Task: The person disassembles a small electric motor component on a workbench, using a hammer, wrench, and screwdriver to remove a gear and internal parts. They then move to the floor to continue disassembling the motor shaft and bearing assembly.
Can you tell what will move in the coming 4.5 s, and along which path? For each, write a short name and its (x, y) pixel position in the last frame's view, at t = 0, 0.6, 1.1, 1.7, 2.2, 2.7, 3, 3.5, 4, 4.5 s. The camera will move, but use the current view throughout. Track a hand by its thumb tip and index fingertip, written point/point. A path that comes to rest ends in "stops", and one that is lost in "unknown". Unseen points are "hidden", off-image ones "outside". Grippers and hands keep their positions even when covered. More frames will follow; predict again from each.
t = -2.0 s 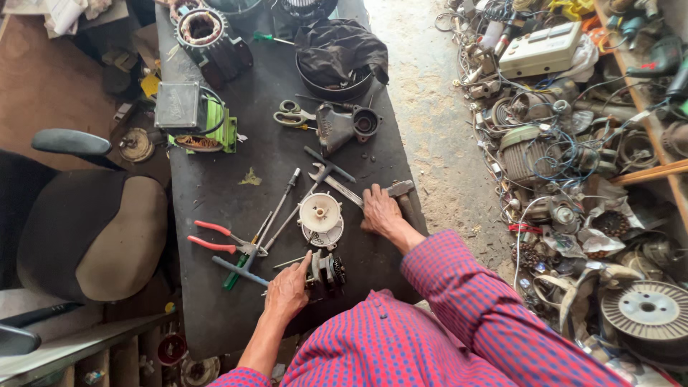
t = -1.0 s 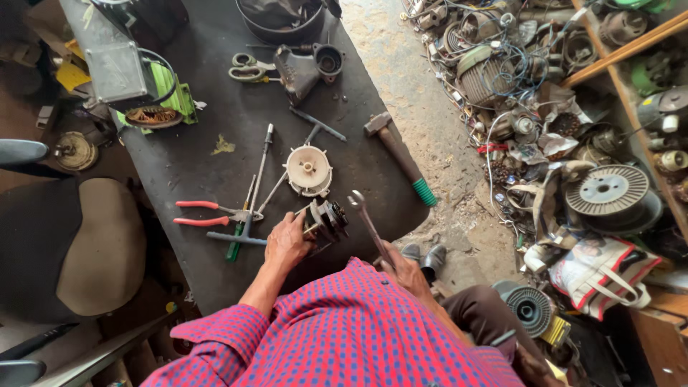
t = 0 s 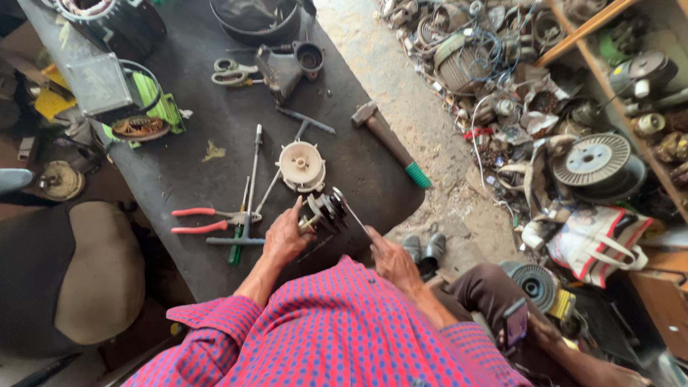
silver open-ended wrench: (355, 216) (358, 209) (366, 216) (370, 207) (370, 209) (354, 216) (353, 217) (366, 213) (362, 219) (364, 201)
right hand: (371, 245)/(366, 222) (370, 246)/(368, 220) (382, 250)/(379, 226) (375, 227)/(361, 219) (383, 239)/(380, 220) (373, 255)/(371, 227) (373, 249)/(370, 227) (380, 251)/(382, 226) (382, 253)/(377, 229) (383, 246)/(384, 219)

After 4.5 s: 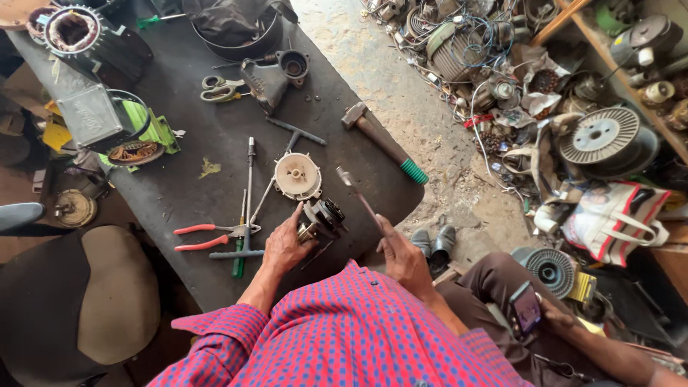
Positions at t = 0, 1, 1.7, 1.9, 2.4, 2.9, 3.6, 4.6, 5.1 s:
silver open-ended wrench: (363, 202) (356, 220) (362, 230) (368, 202) (357, 221) (370, 226) (366, 206) (358, 217) (363, 204)
right hand: (386, 246)/(385, 219) (375, 256)/(370, 227) (381, 262)/(372, 234) (389, 249)/(387, 224) (379, 253)/(375, 227) (385, 253)/(380, 229) (381, 247)/(384, 221) (379, 255)/(377, 227) (378, 243)/(379, 218)

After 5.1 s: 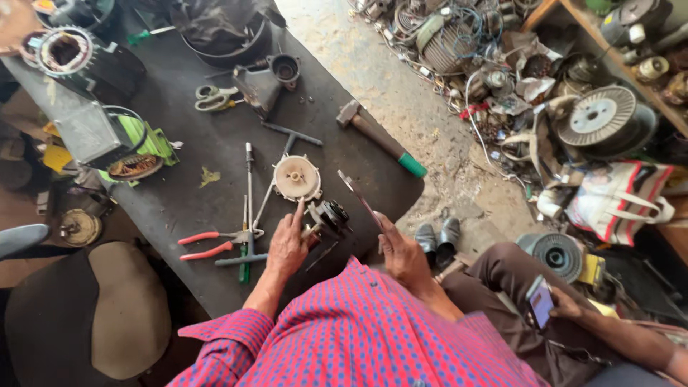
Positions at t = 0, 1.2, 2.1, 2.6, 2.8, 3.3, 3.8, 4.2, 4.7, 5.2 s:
silver open-ended wrench: (363, 202) (362, 216) (364, 229) (383, 227) (373, 178) (345, 161) stops
left hand: (316, 233)/(300, 195) (314, 233)/(302, 199) (319, 238)/(304, 196) (317, 238)/(302, 198) (318, 239)/(303, 199) (318, 241)/(303, 205) (319, 249)/(303, 214) stops
right hand: (382, 240)/(380, 215) (373, 253)/(377, 223) (370, 253)/(371, 225) (394, 251)/(394, 236) (381, 199)/(381, 183) (339, 207)/(339, 202) (340, 213)/(333, 202) (342, 214)/(345, 214) (345, 218)/(339, 209) (344, 216)/(345, 216)

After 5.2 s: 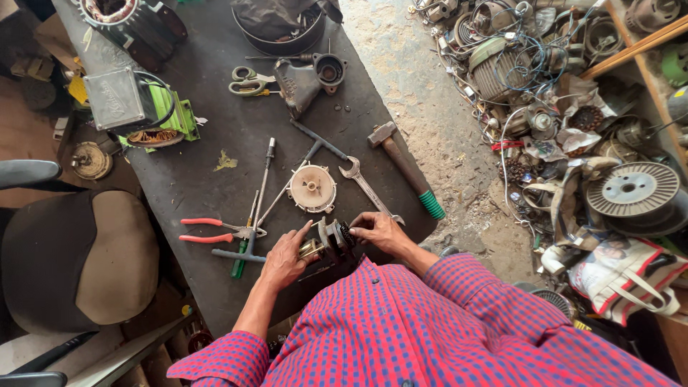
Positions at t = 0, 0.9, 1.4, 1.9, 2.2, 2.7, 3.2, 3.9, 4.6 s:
silver open-ended wrench: (369, 191) (369, 191) (369, 191) (369, 191) (369, 191) (368, 191) (391, 225) (389, 239) (377, 207)
hammer with green grip: (406, 169) (406, 169) (406, 169) (406, 169) (406, 169) (406, 169) (406, 169) (406, 169) (406, 185)
left hand: (316, 258)/(309, 220) (320, 257)/(310, 220) (320, 258)/(310, 221) (321, 259)/(310, 221) (321, 258)/(310, 221) (324, 260)/(319, 231) (321, 259)/(317, 229) (320, 254)/(317, 227) (317, 256)/(316, 233)
right hand: (349, 230)/(350, 229) (350, 227)/(355, 234) (355, 223)/(355, 213) (330, 200)/(326, 188) (333, 199)/(335, 186) (383, 225)/(379, 194) (391, 253)/(390, 241) (383, 236)/(381, 225) (395, 188)/(412, 163)

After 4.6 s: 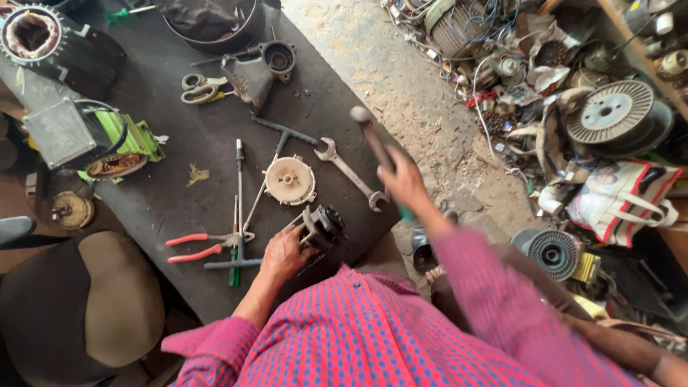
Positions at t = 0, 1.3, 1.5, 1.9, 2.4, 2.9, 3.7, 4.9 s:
hammer with green grip: (383, 157) (379, 232) (379, 244) (389, 242) (376, 227) (393, 245) (339, 195) (339, 195)
left hand: (314, 249)/(308, 227) (317, 253)/(311, 230) (317, 251)/(311, 229) (319, 252)/(310, 229) (320, 251)/(312, 227) (320, 251)/(311, 227) (322, 245)/(306, 220) (320, 250)/(304, 214)
right hand: (375, 164)/(385, 135) (377, 234)/(367, 227) (382, 248)/(372, 240) (389, 243)/(380, 240) (378, 229)/(370, 222) (395, 249)/(388, 239) (349, 223)/(342, 207) (337, 201)/(335, 203)

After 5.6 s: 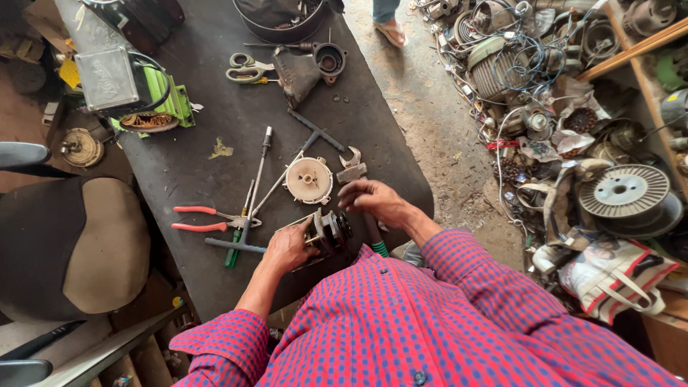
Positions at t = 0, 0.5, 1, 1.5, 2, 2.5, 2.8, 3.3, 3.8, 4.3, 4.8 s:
right hand: (343, 204)/(334, 199) (358, 242)/(349, 213) (350, 240)/(356, 218) (352, 228)/(346, 213) (365, 240)/(361, 217) (357, 248)/(365, 226) (352, 226)/(349, 213) (363, 244)/(369, 223) (361, 236)/(356, 207) (360, 233)/(348, 207) (349, 236)/(346, 213)

